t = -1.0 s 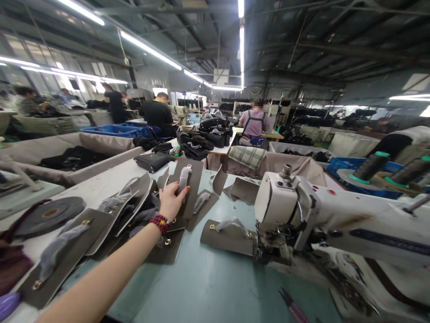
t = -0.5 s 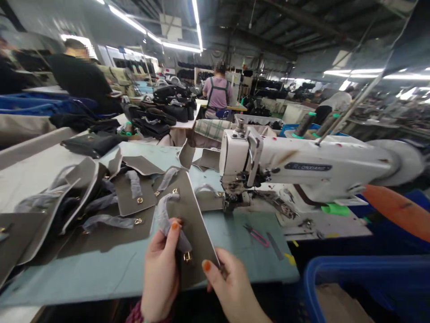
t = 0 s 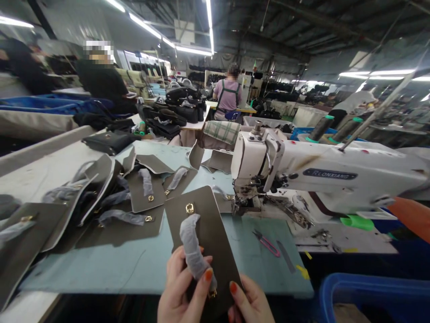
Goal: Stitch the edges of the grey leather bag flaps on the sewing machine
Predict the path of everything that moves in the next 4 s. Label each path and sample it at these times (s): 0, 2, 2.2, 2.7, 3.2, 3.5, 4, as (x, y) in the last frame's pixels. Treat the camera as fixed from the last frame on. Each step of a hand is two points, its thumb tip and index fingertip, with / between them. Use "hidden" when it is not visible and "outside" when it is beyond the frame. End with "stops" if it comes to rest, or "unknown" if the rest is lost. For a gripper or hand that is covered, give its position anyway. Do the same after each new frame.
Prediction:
grey leather bag flap with wrapped handle: (200, 251) outside outside (242, 308) (227, 291) outside outside
left hand: (203, 272)/(208, 262) (190, 294)/(195, 303) (176, 282)/(176, 292) (183, 278)/(182, 260) (208, 316)/(213, 296) (214, 318)/(223, 321) (214, 321)/(229, 311)
right hand: (230, 281)/(220, 291) (294, 291)/(284, 276) (290, 305)/(276, 291) outside/(263, 317) outside outside/(241, 299) (246, 296)/(240, 287)

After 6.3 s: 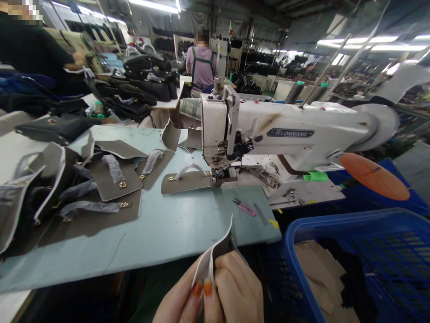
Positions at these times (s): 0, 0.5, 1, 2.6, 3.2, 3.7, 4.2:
grey leather bag flap with wrapped handle: (216, 260) (211, 264) (197, 277) (177, 203) (193, 164) (205, 176) (204, 178)
right hand: (215, 281)/(209, 292) (216, 279)/(206, 283) (193, 255)/(190, 254) (217, 217)/(211, 219) (207, 185)/(205, 199) (212, 177)/(206, 194) (214, 178)/(206, 193)

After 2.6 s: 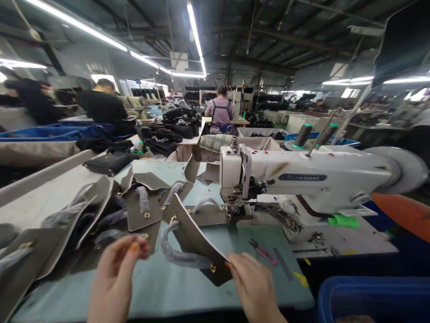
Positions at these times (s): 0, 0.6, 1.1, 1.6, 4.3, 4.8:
grey leather bag flap with wrapped handle: (195, 242) (210, 199) (220, 213) (219, 214) (203, 220) (203, 220)
grey leather bag flap with wrapped handle: (207, 214) (207, 214) (207, 214) (207, 214) (207, 214) (182, 181)
pink thread snips: (264, 253) (264, 253) (264, 253) (264, 253) (260, 249) (235, 233)
left hand: (147, 243)/(144, 235) (219, 211)/(219, 216) (226, 202)/(225, 206) (224, 211)/(227, 213) unknown
right hand: (232, 262)/(225, 264) (222, 222)/(219, 237) (227, 213)/(220, 231) (228, 215)/(220, 231) (259, 247)/(261, 246) (235, 235)/(235, 234)

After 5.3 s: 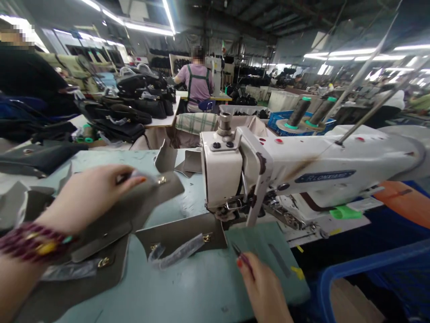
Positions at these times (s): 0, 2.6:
pink thread snips: (244, 259) (260, 246)
left hand: (149, 165)/(140, 162) (210, 231)/(204, 224)
right hand: (239, 254)/(237, 260) (220, 236)/(210, 251)

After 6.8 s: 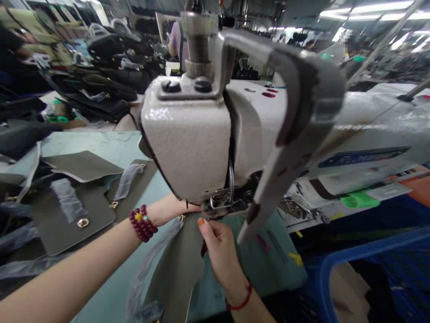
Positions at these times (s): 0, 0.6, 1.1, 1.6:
grey leather bag flap with wrapped handle: (175, 267) (208, 268) (205, 282) (204, 277)
left hand: (206, 206)/(200, 204) (176, 224)/(178, 205) unknown
right hand: (201, 221)/(210, 242) (211, 224)/(225, 243) (215, 270)/(224, 296) (217, 258)/(223, 282)

